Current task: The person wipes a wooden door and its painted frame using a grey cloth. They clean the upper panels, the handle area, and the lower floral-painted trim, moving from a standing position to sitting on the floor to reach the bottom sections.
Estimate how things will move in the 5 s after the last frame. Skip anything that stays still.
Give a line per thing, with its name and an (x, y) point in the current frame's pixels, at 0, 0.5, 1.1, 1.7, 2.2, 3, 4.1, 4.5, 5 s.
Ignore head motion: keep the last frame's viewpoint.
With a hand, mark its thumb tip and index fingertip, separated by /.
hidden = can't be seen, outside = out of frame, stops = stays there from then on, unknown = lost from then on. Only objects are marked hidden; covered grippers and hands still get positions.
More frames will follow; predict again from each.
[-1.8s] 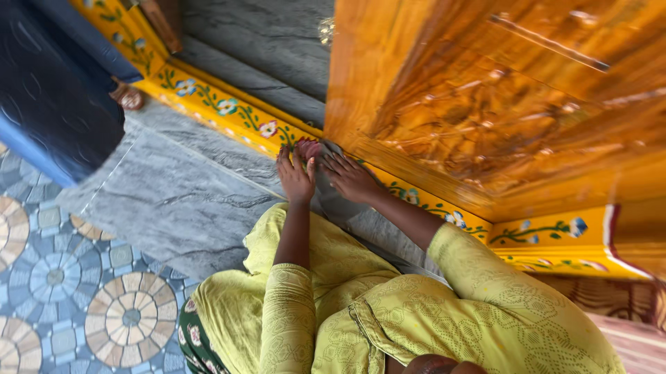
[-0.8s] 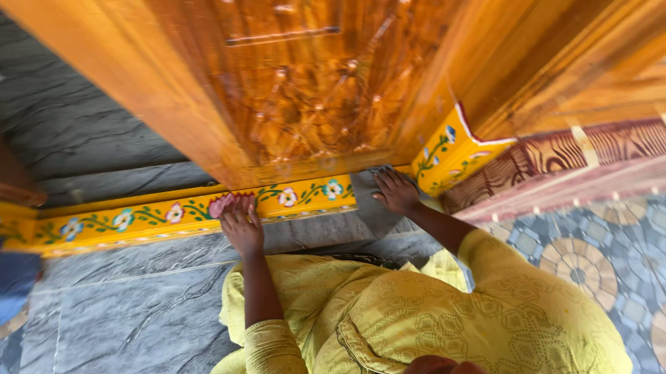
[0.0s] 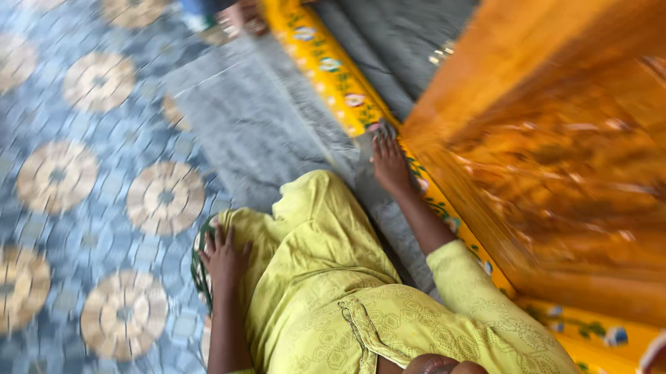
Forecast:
grey cloth: (375, 140) (310, 148) (267, 230) (316, 332) outside outside outside outside outside
left hand: (252, 243)/(231, 224) (219, 323)/(213, 317) outside (517, 311)/(520, 335) (484, 347)/(485, 334) outside outside outside outside
right hand: (372, 160)/(378, 138) (313, 159)/(304, 145) (292, 258)/(289, 246) (282, 369)/(277, 355) outside outside outside outside outside

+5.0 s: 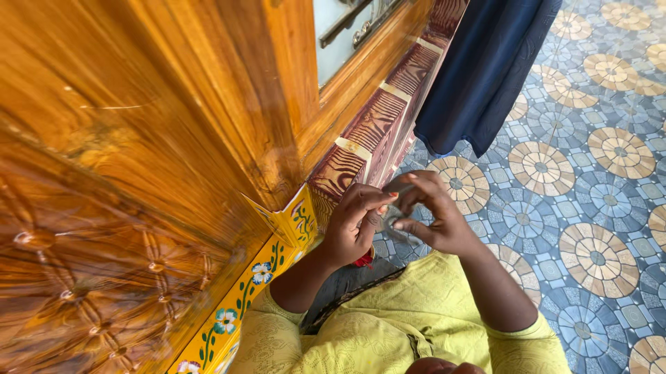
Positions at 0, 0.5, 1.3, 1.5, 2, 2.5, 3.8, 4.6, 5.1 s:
grey cloth: (393, 208) (385, 228) (344, 237) (313, 163) (300, 91) (304, 184) (330, 150) (402, 21) (403, 22)
left hand: (381, 210)/(395, 196) (374, 228)/(355, 184) (305, 218)/(298, 205) (267, 175)/(250, 162) (211, 239)/(166, 158) (209, 226)/(192, 136) (293, 152)/(238, 119) (343, 127)/(331, 99) (341, 131)/(332, 106)
right hand: (399, 222)/(407, 183) (377, 194)/(378, 186) (365, 170)/(367, 168) (347, 113)/(360, 91) (233, 153)/(233, 74) (273, 223)/(258, 197) (303, 179)/(299, 139) (394, 28)/outside (402, 4)/outside

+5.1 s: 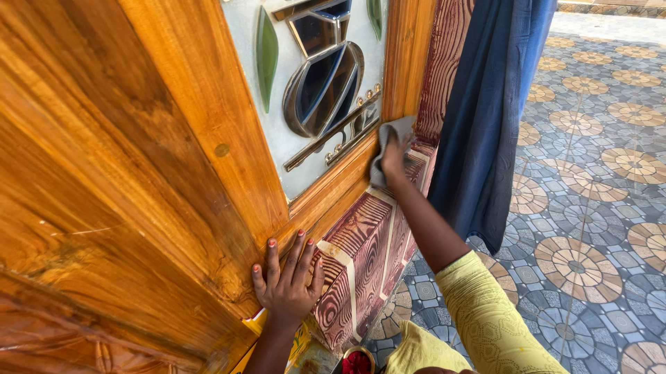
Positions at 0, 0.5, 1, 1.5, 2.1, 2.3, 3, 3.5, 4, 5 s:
grey cloth: (390, 149) (318, 226) (388, 156) (406, 127) (366, 180) (387, 155) (410, 140) (320, 229) (177, 230) (211, 264)
left hand: (317, 258)/(307, 236) (332, 280)/(292, 266) (330, 279)/(319, 248) (336, 268)/(325, 241) (342, 260)/(334, 235) (340, 258)/(333, 236) (341, 254)/(335, 235) (311, 299)/(306, 289) outside/(185, 333) (193, 361)/(142, 321)
right hand: (387, 136)/(395, 126) (295, 244)/(299, 203) (369, 168)/(386, 128) (399, 120)/(411, 103) (367, 173)/(382, 151) (384, 151)/(376, 147) (413, 129)/(419, 124) (312, 239)/(324, 203) (141, 283)/(104, 249) (195, 314)/(175, 296)

